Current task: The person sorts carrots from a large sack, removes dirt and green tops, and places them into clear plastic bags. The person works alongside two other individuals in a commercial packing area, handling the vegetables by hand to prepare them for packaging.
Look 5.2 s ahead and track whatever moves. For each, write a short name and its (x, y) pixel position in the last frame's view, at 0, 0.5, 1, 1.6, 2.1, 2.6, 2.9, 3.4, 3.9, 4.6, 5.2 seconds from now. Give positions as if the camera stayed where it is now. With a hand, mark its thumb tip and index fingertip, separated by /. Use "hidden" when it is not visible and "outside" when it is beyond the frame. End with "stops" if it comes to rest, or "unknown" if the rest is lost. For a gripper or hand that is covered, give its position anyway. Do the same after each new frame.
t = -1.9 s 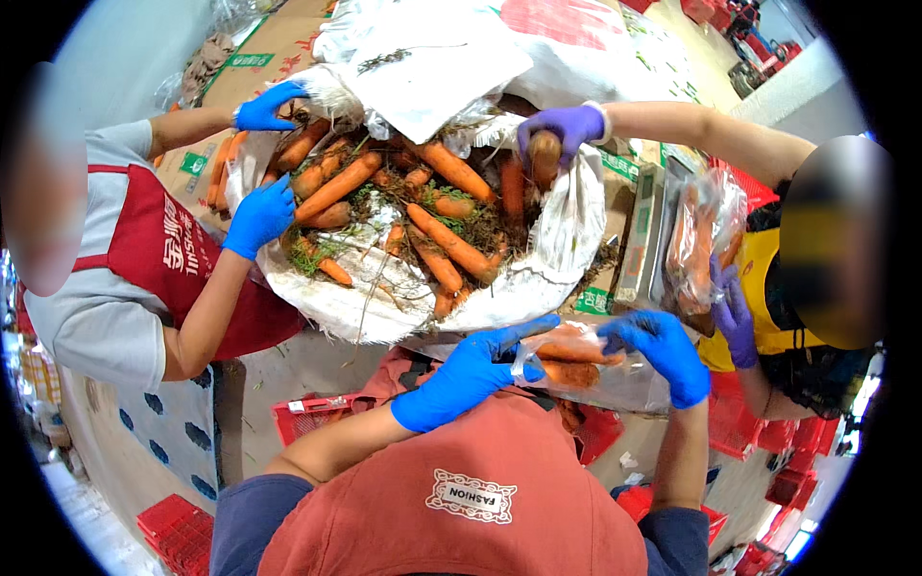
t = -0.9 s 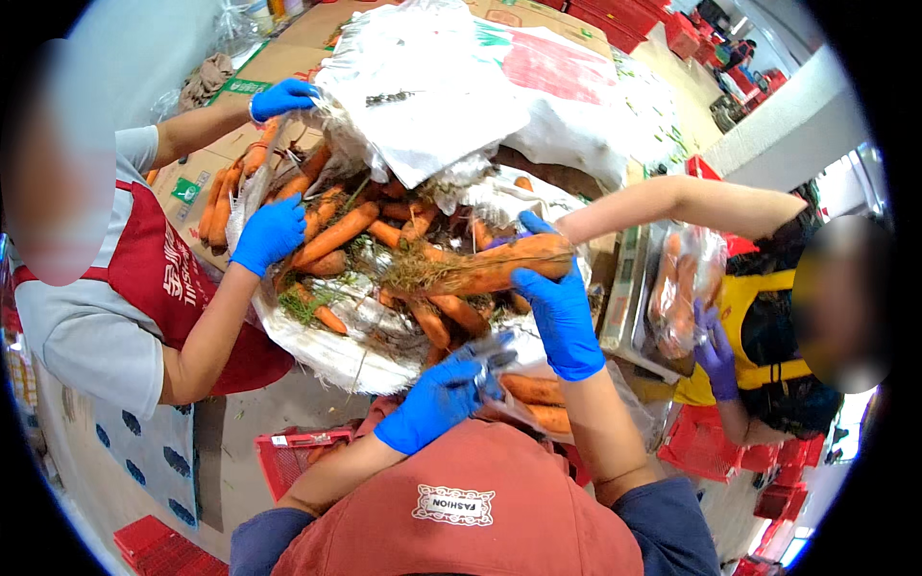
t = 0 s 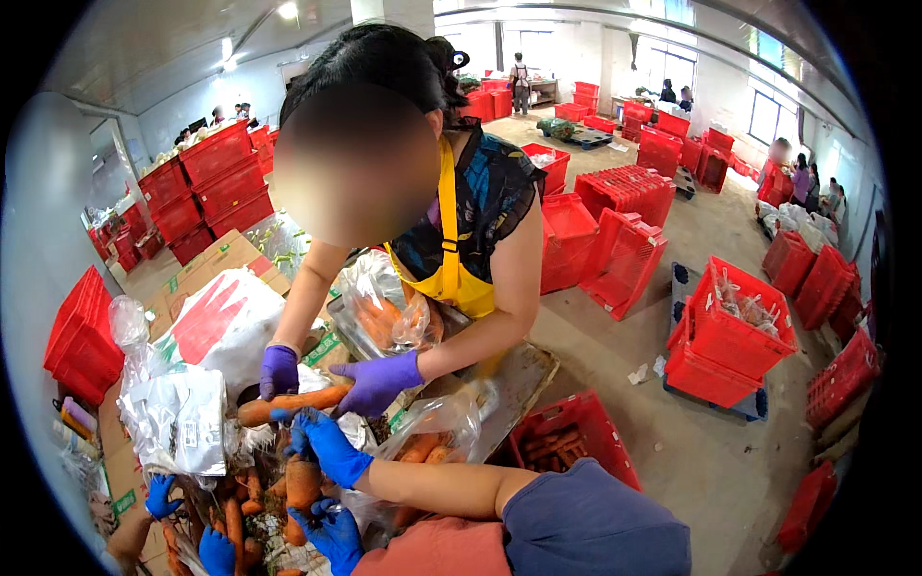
clear plastic bag: (425, 449) (430, 444) (405, 481) (414, 466) (411, 459) (418, 454) (418, 449) (360, 488) (396, 463) (388, 450) (360, 461)
large carrot with green top: (301, 492) (303, 487) (305, 480) (401, 477) (368, 485) (387, 485) (382, 477) (317, 500) (354, 476) (343, 461) (319, 442)
left hand: (287, 510)/(302, 505) (295, 512)/(304, 500) (333, 506)/(340, 483) (343, 521)/(326, 489) (337, 516)/(343, 485) (361, 520)/(351, 482) (332, 495)/(341, 469) (366, 507)/(392, 499) (385, 528)/(395, 513) (339, 497)/(350, 455) (425, 486)/(393, 418)
right hand: (294, 414)/(276, 409) (172, 488)/(155, 471) (376, 485)/(351, 455) (445, 447)/(428, 434) (444, 451)/(434, 421) (461, 417)/(457, 404) (453, 418)/(456, 423) (296, 468)/(277, 448) (476, 385)/(456, 382) (440, 405)/(419, 389) (397, 461)/(382, 452)

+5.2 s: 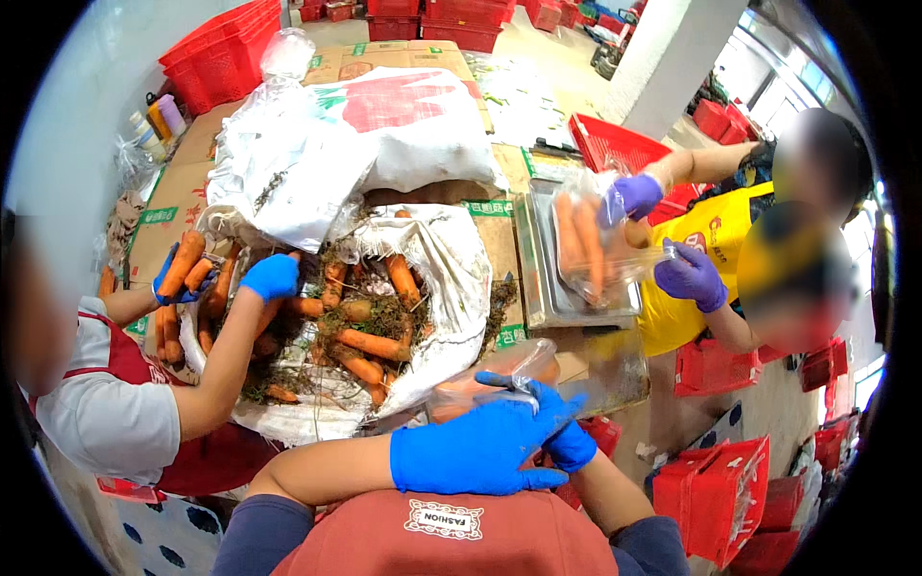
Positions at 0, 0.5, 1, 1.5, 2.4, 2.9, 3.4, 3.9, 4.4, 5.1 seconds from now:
clear plastic bag: (493, 382) (530, 303) (520, 112) (517, 150) stops
large carrot with green top: (507, 365) (507, 332) hidden hidden hidden hidden hidden hidden hidden hidden
black knife: hidden hidden hidden hidden (511, 316) (420, 308) (318, 351) (382, 328) (385, 325) (560, 359)
clump of carrot greens: (500, 302) (500, 302) (500, 302) (500, 302) (500, 339) (451, 316) (366, 305) hidden hidden (374, 324)
left hand: (559, 472)/(585, 386) (324, 364)/(346, 353) (321, 341)/(339, 345) (334, 339)/(347, 336) (443, 358)/(448, 354) (414, 326)/(430, 337) (310, 396)/(345, 391) (334, 373)/(346, 369) (345, 361)/(353, 354) (317, 384)/(298, 372)
right hand: (513, 399)/(498, 373) (608, 173)/(587, 178) (541, 57)/(540, 56) (490, 171)/(488, 151) (496, 343)/(496, 339) (471, 318)/(471, 314) (363, 305)/(373, 273) (377, 346)/(358, 346) (376, 339)/(353, 331) (585, 364)/(577, 344)

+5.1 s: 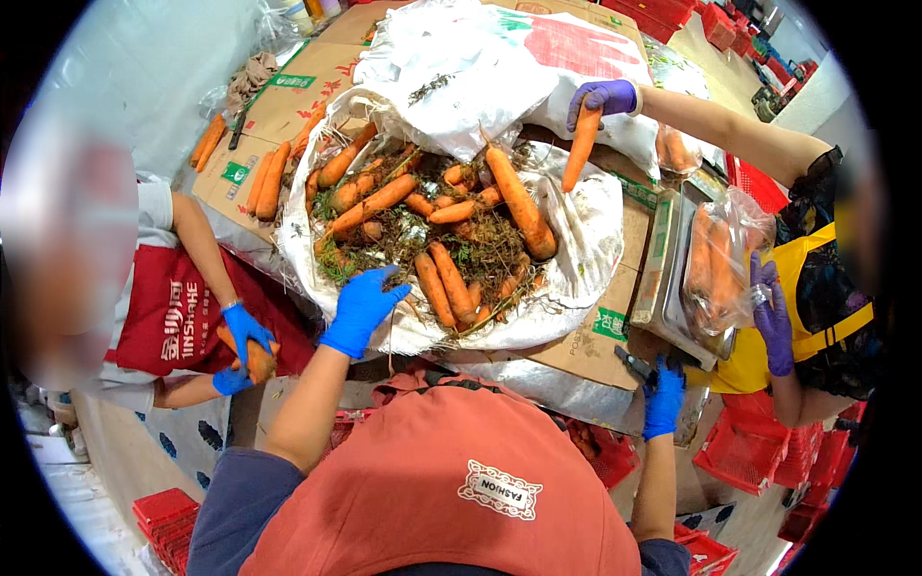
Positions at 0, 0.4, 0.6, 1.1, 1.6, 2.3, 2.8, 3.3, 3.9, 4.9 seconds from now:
clear plastic bag: hidden hidden hidden (472, 118) (468, 99) (472, 188) (495, 310) (474, 331) (442, 354) (436, 408)
left hand: (409, 287)/(393, 269) (422, 306)/(418, 290) (400, 285)/(396, 272) (440, 115)/(442, 92) (444, 94)/(439, 65) (405, 79)/(424, 155) (436, 249)/(451, 257) (480, 339)/(482, 329) (343, 329)/(338, 312) (323, 407)/(339, 399)
right hand: (655, 382)/(659, 360) (605, 341)/(615, 315) (533, 269)/(537, 231) (501, 109)/(507, 110) (502, 57)/(495, 52) (612, 241)/(596, 198) (622, 359)/(612, 335) (486, 360)/(485, 336) (569, 337)/(559, 334) (548, 367)/(526, 359)

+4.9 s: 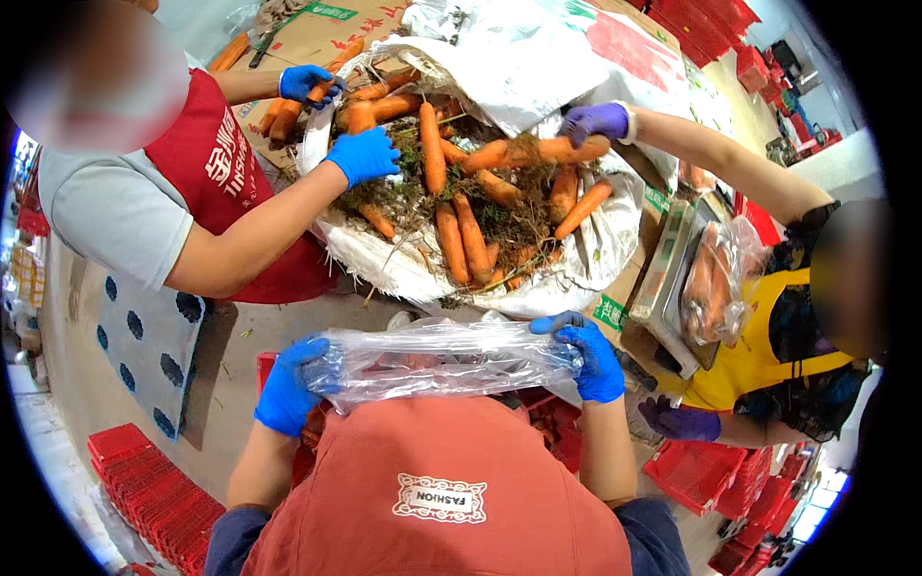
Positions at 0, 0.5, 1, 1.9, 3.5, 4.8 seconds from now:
clear plastic bag: (444, 360) (395, 338) (389, 330) (418, 318) (492, 270) (544, 296)
thick tapered carrot: (563, 190) (563, 190) (563, 190) (544, 195) (444, 154) (543, 301)
left hand: (316, 344)/(334, 338) (285, 337)/(299, 342) (301, 316)/(317, 320) (438, 238)/(452, 213) (422, 126)/(443, 126) (508, 248)/(510, 265)
right hand: (564, 334)/(541, 323) (481, 232)/(476, 221) (500, 209)/(510, 199) (579, 238)/(554, 226) (611, 177)/(636, 156) (581, 299)/(580, 286)

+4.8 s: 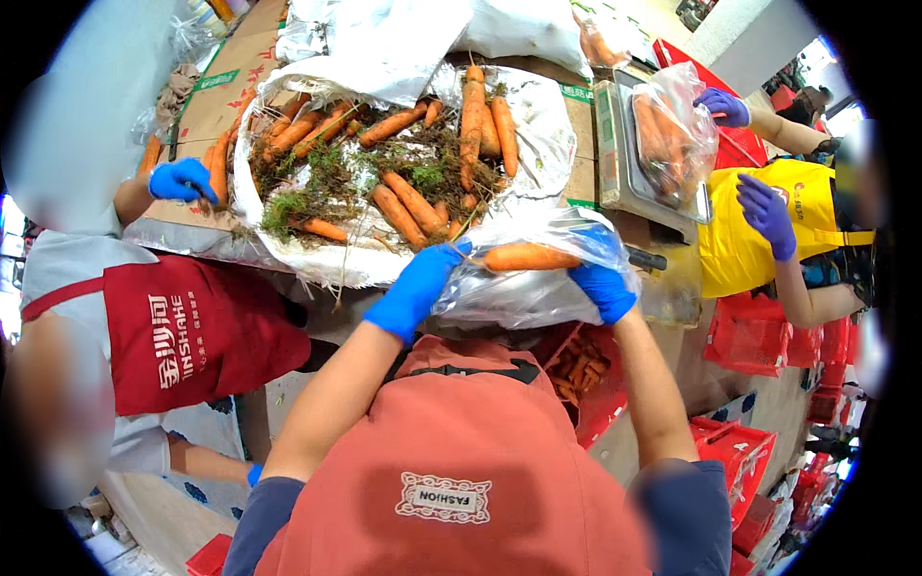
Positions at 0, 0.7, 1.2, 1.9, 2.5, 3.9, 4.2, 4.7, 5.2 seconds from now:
clear plastic bag: (526, 266) (536, 292) (548, 306) (522, 333) (557, 325) (565, 364) (554, 359) (561, 350) (583, 346)
thick tapered carrot: (530, 258) (549, 287) (545, 302) (526, 325) (547, 325) (569, 334) hidden hidden hidden
long carrot: hidden hidden hidden hidden (622, 224) (569, 364) (555, 369) (569, 361) (572, 358)
medium carrot: hidden hidden hidden hidden hidden hidden (486, 181) (490, 167) (596, 290)
left hand: (467, 245)/(478, 256) (502, 303)/(480, 285) (489, 327)/(495, 310) (491, 323)/(504, 316) (486, 300)/(501, 290) (508, 369)/(523, 353) (503, 361)/(516, 355) (522, 354)/(536, 351) (488, 313)/(511, 305)
right hand: (566, 247)/(559, 234) (576, 290)/(570, 264) (566, 265)/(548, 252) (412, 121)/(420, 73) (726, 272)/(718, 221) (598, 279)/(580, 283) (520, 198)/(516, 178) (531, 184)/(533, 188) (645, 288)/(636, 284)

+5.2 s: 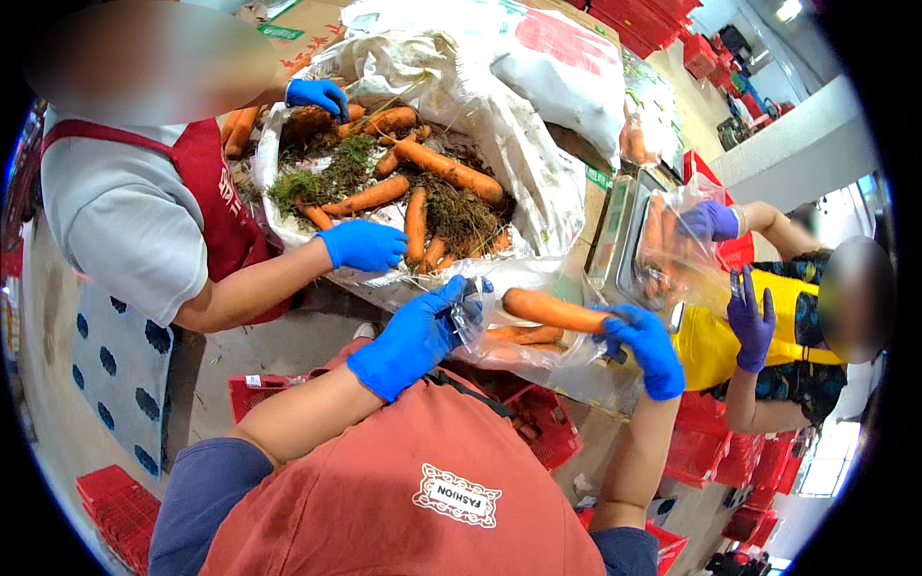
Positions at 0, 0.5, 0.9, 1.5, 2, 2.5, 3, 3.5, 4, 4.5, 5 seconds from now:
clear plastic bag: (533, 343) (531, 338) (505, 321) (507, 319) (500, 318) (499, 318) (503, 309) (510, 329) (511, 334) (497, 332) (553, 344)
long carrot: (519, 353) (512, 351) (515, 331) (517, 322) (513, 323) (511, 324) (515, 313) (513, 336) (525, 346) (537, 356) (548, 365)
medium carrot: (555, 311) (512, 327) (513, 311) (516, 306) hidden hidden hidden hidden hidden hidden (565, 347)
large pointed carrot: (449, 170) (449, 170) (429, 156) (403, 189) (403, 189) (403, 189) (403, 189) (403, 189) (403, 189) (403, 189) hidden
thick carrot with cut end: hidden hidden hidden hidden hidden (472, 169) (468, 174) (473, 184) (410, 240) (421, 205) (586, 441)
left hand: (454, 281)/(476, 285) (444, 288)/(468, 288) (443, 307)/(471, 313) (448, 309)/(473, 320) (437, 315)/(460, 327) (438, 318)/(457, 331) (419, 307)/(443, 318) (434, 306)/(459, 315) (443, 354)/(457, 369) (447, 353)/(464, 370) (448, 321)/(452, 344)
right hand: (601, 316)/(593, 317) (545, 337)/(538, 320) (446, 161)/(451, 156) (502, 193)/(501, 180) (528, 198)/(549, 209) (491, 207)/(499, 205) (475, 164)/(469, 143) (531, 169)/(517, 161) (429, 244)/(411, 228) (423, 231)/(435, 182) (593, 466)/(603, 452)

